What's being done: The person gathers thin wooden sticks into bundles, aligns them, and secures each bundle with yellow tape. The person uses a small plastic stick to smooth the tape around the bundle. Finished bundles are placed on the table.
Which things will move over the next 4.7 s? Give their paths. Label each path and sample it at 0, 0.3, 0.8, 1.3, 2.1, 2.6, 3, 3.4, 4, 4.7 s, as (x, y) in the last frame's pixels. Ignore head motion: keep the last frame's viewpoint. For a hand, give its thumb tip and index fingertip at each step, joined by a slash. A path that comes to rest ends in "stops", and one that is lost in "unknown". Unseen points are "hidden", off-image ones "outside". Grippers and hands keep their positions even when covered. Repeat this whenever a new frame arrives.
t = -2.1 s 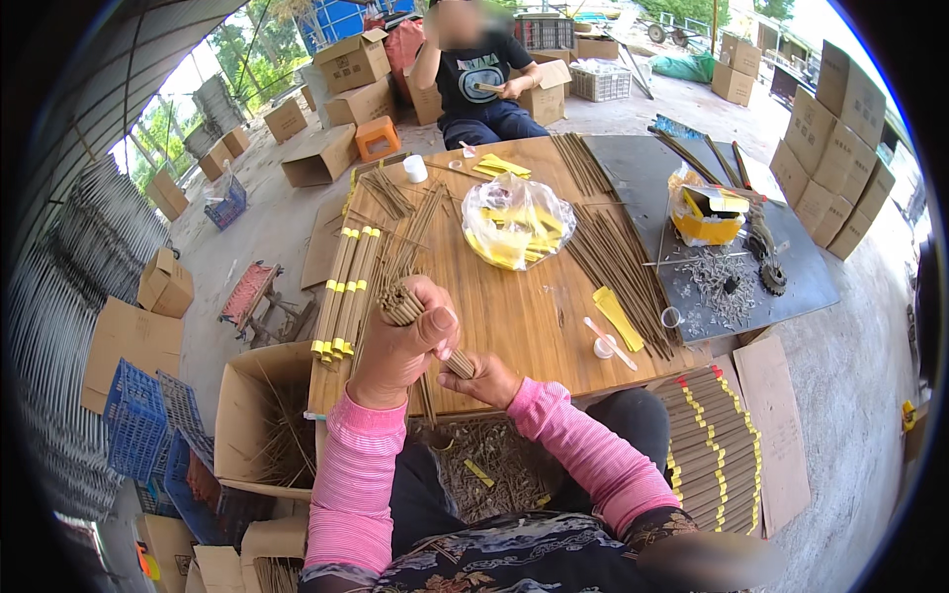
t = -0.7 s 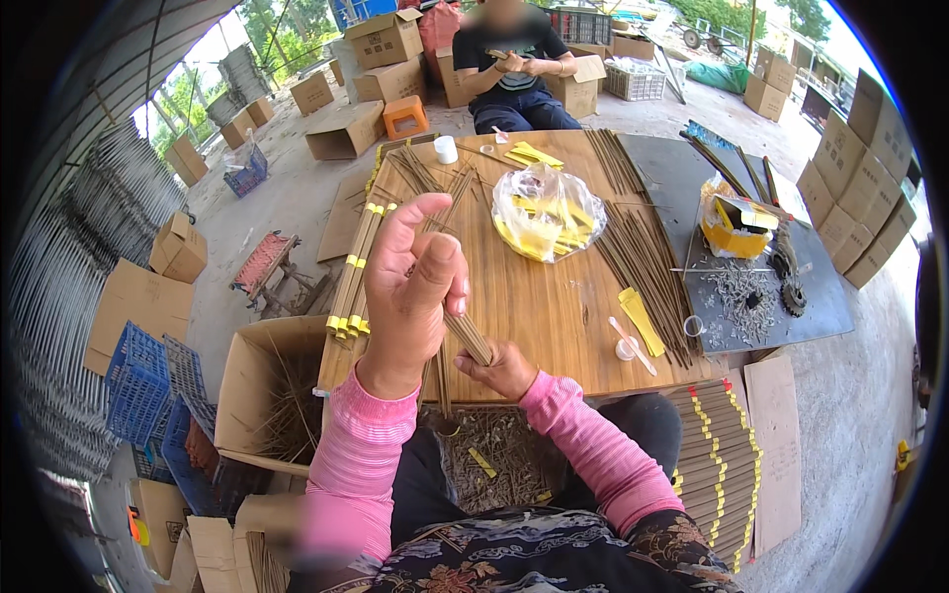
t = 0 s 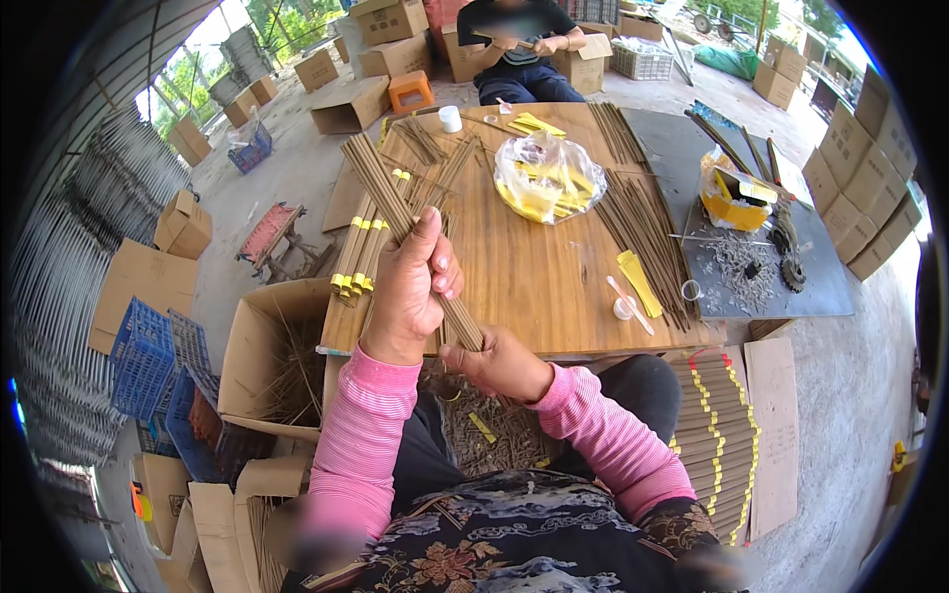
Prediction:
bundle of thin brown sticks: (423, 259) (426, 268) (422, 268) (429, 283) (567, 340) (498, 283) (506, 257) (539, 262) (554, 328) (541, 383)
left hand: (428, 212)/(430, 242) (473, 265)/(467, 279) (471, 274)/(472, 278) (476, 300)/(476, 291) (557, 370)/(553, 339) (534, 293)/(528, 276) (528, 284)/(524, 274) (540, 306)/(540, 298) (542, 371)/(533, 348) (515, 392)/(535, 395)
right hand: (444, 357)/(456, 363) (456, 349)/(463, 341) (453, 361)/(458, 347) (509, 349)/(519, 290) (541, 324)/(536, 330) (456, 278)/(465, 277) (466, 247)/(479, 262) (516, 225)/(526, 251) (550, 281)/(559, 317) (554, 309)/(563, 343)

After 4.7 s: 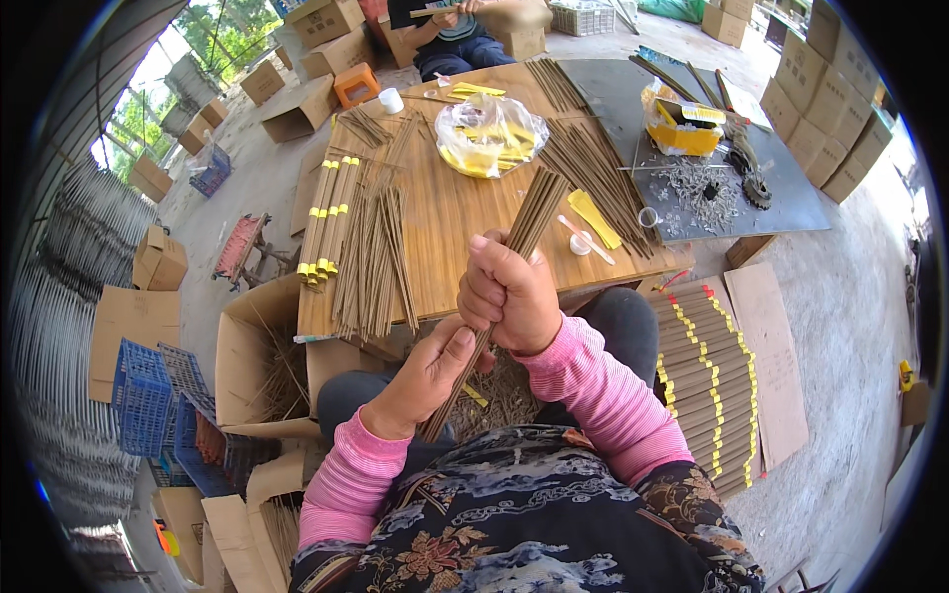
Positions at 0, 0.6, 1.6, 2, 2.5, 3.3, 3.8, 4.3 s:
bundle of thin brown sticks: (488, 316) (496, 312) (479, 280) (471, 281) (452, 320) (442, 332) (443, 336) (450, 335)
yellow tape strip: hidden hidden (585, 212) (597, 177) (452, 343) (440, 352) (440, 348) (448, 358)
left hand: (467, 330)/(491, 334) (472, 331)/(494, 346) (463, 293)/(480, 315) (457, 295)/(474, 316) (442, 328)/(462, 343) (429, 352)/(454, 336) (421, 348)/(462, 359) (426, 345)/(457, 367)
right hand: (481, 237)/(498, 269) (493, 240)/(505, 269) (596, 228)/(604, 222) (601, 193)/(603, 188) (470, 346)/(465, 348) (442, 355)/(455, 363) (446, 359)/(463, 363) (450, 359)/(463, 367)

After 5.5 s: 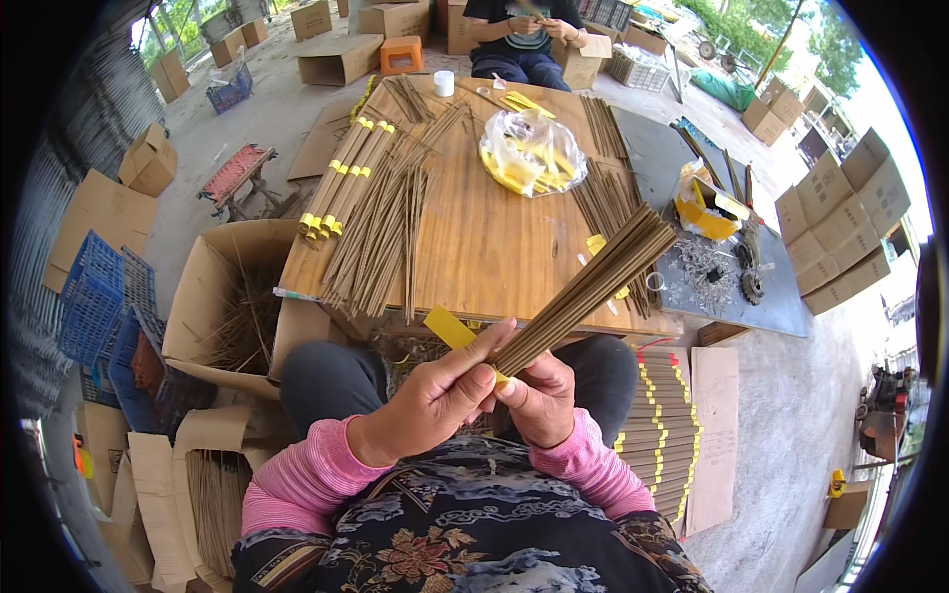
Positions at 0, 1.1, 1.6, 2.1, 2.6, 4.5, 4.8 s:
bundle of thin brown sticks: (519, 351) (507, 339) (507, 346) (505, 343) (494, 328) (457, 249) (456, 245)
yellow tape strip: (463, 338) (458, 342) (479, 367) (485, 375) (487, 355) (455, 288) (458, 281)
left hand: (490, 379)/(500, 320) (478, 355)/(492, 361) (471, 369)/(486, 336) (469, 367)/(491, 325) (463, 351)/(478, 312) (439, 280)/(460, 277) (439, 270)/(461, 269)
right hand: (504, 385)/(490, 375) (498, 361)/(489, 336) (498, 347)/(498, 345) (502, 338)/(501, 340) (483, 345)/(487, 328) (595, 300)/(610, 301) (606, 294)/(609, 299)

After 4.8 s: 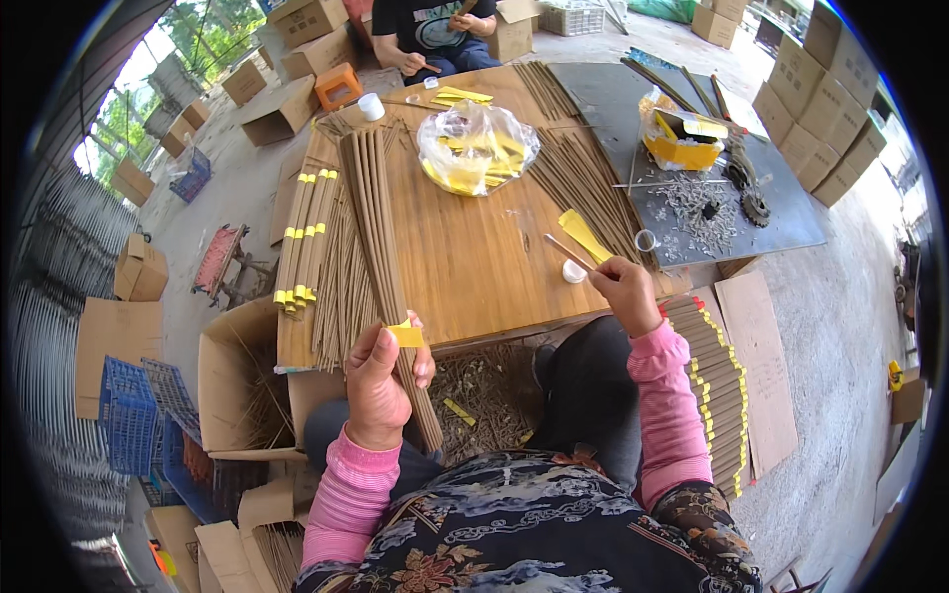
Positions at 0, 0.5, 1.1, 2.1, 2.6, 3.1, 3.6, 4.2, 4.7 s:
bundle of thin brown sticks: (390, 299) (358, 317) (339, 333) (344, 337) (338, 336) (321, 344) (330, 341) stops
yellow tape strip: (403, 335) (372, 340) (346, 359) (356, 377) (353, 375) (339, 375) (345, 383) (346, 371) (341, 372)
small pale plastic spatula: (572, 256) (434, 350) (377, 379) (394, 390) (392, 402) (410, 395) (385, 393) (400, 435) (389, 393)
left hand: (379, 333)/(405, 320) (345, 340)/(388, 327) (335, 364)/(355, 339) (339, 378)/(365, 347) (334, 381)/(361, 348) (314, 378)/(349, 352) (329, 383)/(355, 351) (320, 374)/(355, 347) (327, 375)/(349, 349)
right hand: (591, 274)/(596, 278) (487, 371)/(475, 363) (448, 402)/(427, 380) (457, 401)/(441, 385) (456, 411)/(437, 399) (470, 404)/(451, 388) (447, 404)/(430, 386) (463, 421)/(436, 418) (453, 403)/(434, 384)

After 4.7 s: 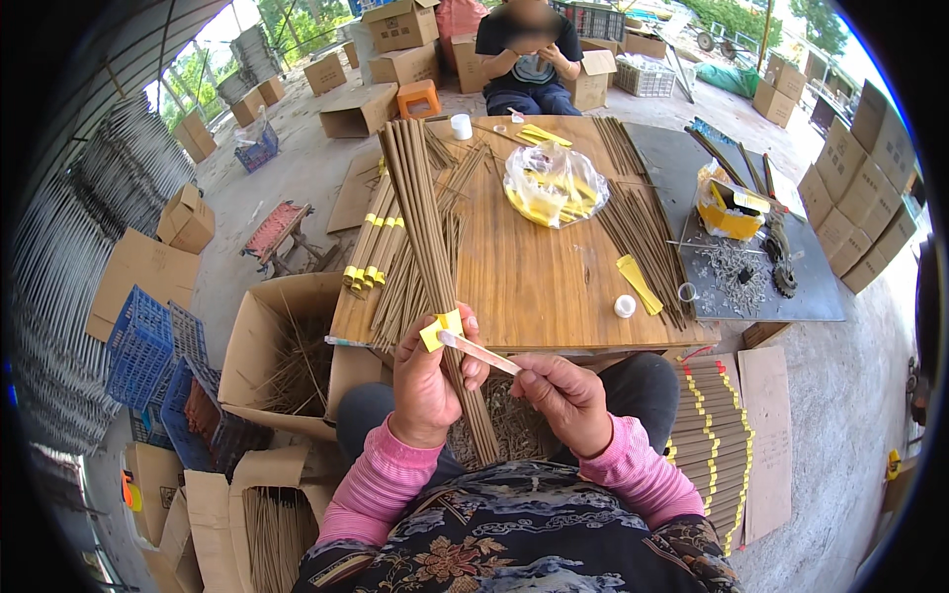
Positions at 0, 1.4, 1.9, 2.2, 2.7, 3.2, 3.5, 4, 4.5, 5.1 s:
bundle of thin brown sticks: (442, 299) (486, 296) (502, 320) (500, 326) (498, 325) (496, 325) (494, 323) (513, 287) (462, 335) (454, 337)
yellow tape strip: (442, 329) (490, 326) (497, 364) (495, 374) (491, 373) (491, 364) (489, 362) (503, 332) (484, 368) hidden
small pale plastic spatula: (482, 354) (631, 305) stops
left hand: (429, 329)/(455, 311) (482, 326)/(499, 317) (483, 372)/(507, 346) (473, 375)/(519, 358) (464, 357)/(521, 347) (462, 351)/(513, 346) (468, 346)/(517, 338) (439, 307)/(459, 271) (443, 264)/(441, 230) (430, 238)/(442, 223)
right hand: (526, 380)/(513, 361) (593, 327)/(615, 292) (498, 390)/(487, 338) (500, 395)/(492, 344) (502, 381)/(487, 340) (505, 359)/(490, 344) (508, 367)/(479, 333) (501, 338)/(489, 312) (462, 390)/(463, 322) (449, 379)/(462, 384)

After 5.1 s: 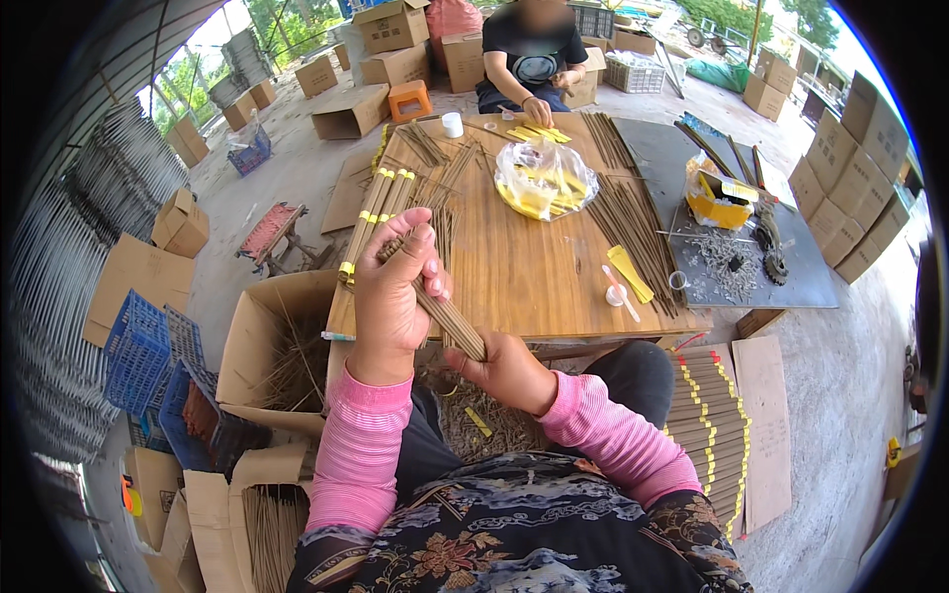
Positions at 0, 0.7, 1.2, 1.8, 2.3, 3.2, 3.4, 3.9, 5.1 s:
bundle of thin brown sticks: (449, 322) (462, 338) (476, 352) (475, 339) (477, 347) (502, 409) (504, 418) (509, 405) (496, 381)
yellow tape strip: hidden hidden hidden hidden hidden (475, 444) (478, 444) (485, 433) (475, 408)
left hand: (425, 225)/(436, 211) (430, 243)/(439, 217) (444, 267)/(469, 224) (495, 300)/(478, 274) (513, 312)/(481, 253) (539, 351)/(548, 372) (544, 360)/(550, 385) (548, 355)/(553, 378) (533, 334)/(539, 355)
right hand: (445, 364)/(458, 370) (455, 387)/(460, 368) (446, 378)/(450, 373) (460, 353)/(456, 326) (528, 336)/(535, 285) (550, 351)/(542, 342) (557, 373)/(545, 354) (587, 336)/(579, 320) (626, 283)/(635, 279)

